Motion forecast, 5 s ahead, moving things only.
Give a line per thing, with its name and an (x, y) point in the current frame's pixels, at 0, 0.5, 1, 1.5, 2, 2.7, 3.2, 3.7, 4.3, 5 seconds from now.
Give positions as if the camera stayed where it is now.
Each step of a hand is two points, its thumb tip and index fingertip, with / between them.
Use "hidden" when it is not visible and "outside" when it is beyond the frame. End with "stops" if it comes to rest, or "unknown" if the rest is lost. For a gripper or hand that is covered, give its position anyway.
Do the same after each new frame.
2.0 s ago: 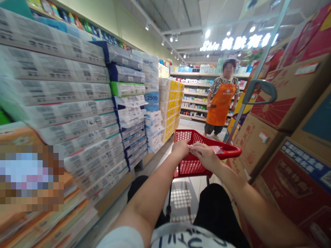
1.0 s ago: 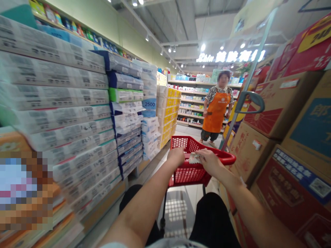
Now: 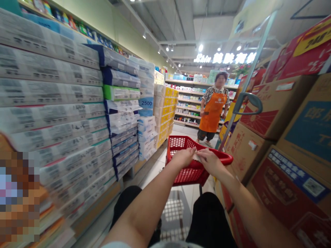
white wipe: (197, 156) (194, 157) (194, 154) (194, 155) (194, 151) (191, 149) (188, 156) (196, 152) (193, 155) (194, 152)
left hand: (195, 153)/(193, 152) (191, 151)/(187, 155) (192, 151)/(187, 156) (191, 151)/(186, 155) (190, 152)/(189, 149) (185, 154)/(184, 144) (186, 154)/(185, 146) (186, 154)/(185, 148) (187, 154)/(187, 153) (187, 154)/(187, 154)
right hand: (200, 158)/(194, 157) (198, 156)/(193, 155) (198, 156)/(194, 156) (199, 155)/(195, 156) (195, 154)/(195, 156) (192, 153)/(192, 156) (192, 156)/(189, 157) (197, 155)/(194, 155) stops

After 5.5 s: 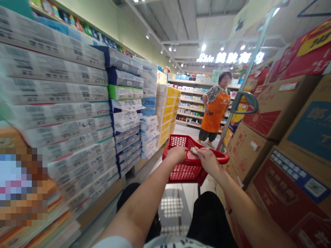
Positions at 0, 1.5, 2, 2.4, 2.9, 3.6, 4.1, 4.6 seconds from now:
white wipe: (194, 150) (187, 151) (188, 153) (193, 151) (186, 151) (186, 152) (198, 150) (189, 152)
right hand: (198, 153)/(194, 152) (194, 153)/(189, 153) (192, 159)/(186, 157) (195, 155)/(191, 154) (191, 152)/(188, 151) (192, 151)/(188, 152) (196, 151)/(193, 155) (194, 154)/(191, 156)

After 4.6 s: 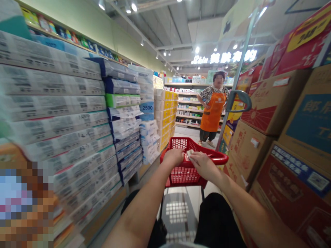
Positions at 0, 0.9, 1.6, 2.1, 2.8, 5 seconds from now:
white wipe: (190, 154) (197, 155) (202, 154) (195, 154) (197, 154) (189, 155)
right hand: (195, 156)/(192, 158) (197, 162)/(192, 159) (202, 157)/(198, 159) (198, 156)/(194, 158) (197, 157)/(193, 158) (196, 161)/(190, 159)

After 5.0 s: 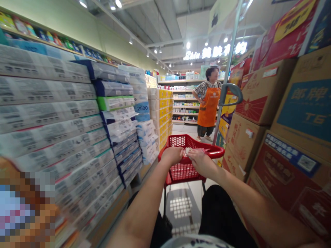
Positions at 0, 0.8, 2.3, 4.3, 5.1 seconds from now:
red shopping cart: (185, 163) (185, 161) (180, 161) (180, 165) (178, 165)
white wipe: (188, 152) (205, 151) (185, 154) (188, 157) (191, 159)
right hand: (195, 156)/(189, 155) (205, 153)/(204, 155) (186, 159)/(183, 155) (191, 158)/(193, 159) (191, 157)/(193, 160)

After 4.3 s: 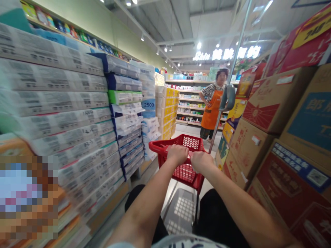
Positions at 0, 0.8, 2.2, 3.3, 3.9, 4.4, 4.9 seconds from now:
white wipe: (190, 157) (194, 160) (187, 156) (191, 162) (185, 151) (192, 159) (185, 148)
left hand: (188, 149)/(185, 154) (186, 149)/(183, 153) (185, 149)/(183, 153) (188, 150)/(185, 154) (180, 145)/(179, 149) (183, 148)/(181, 150) (182, 147)/(180, 150)
right hand: (194, 159)/(195, 160) (194, 157)/(195, 161) (190, 162)/(186, 156) (191, 155)/(192, 158) (188, 154)/(184, 149) stops

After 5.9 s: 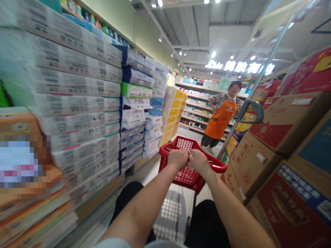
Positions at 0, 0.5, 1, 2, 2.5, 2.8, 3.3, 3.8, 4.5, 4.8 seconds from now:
white wipe: (190, 160) (194, 162) (192, 161) (194, 153) (190, 157) (190, 158) (193, 154) (194, 155) (198, 153) (195, 159)
right hand: (193, 153)/(190, 153) (193, 154)/(190, 153) (194, 153)/(191, 153) (193, 149)/(192, 152) (190, 149)/(189, 151) (190, 149)/(189, 152) (194, 149)/(193, 151) (194, 149)/(193, 152) (198, 149)/(197, 153) (196, 151)/(194, 153)

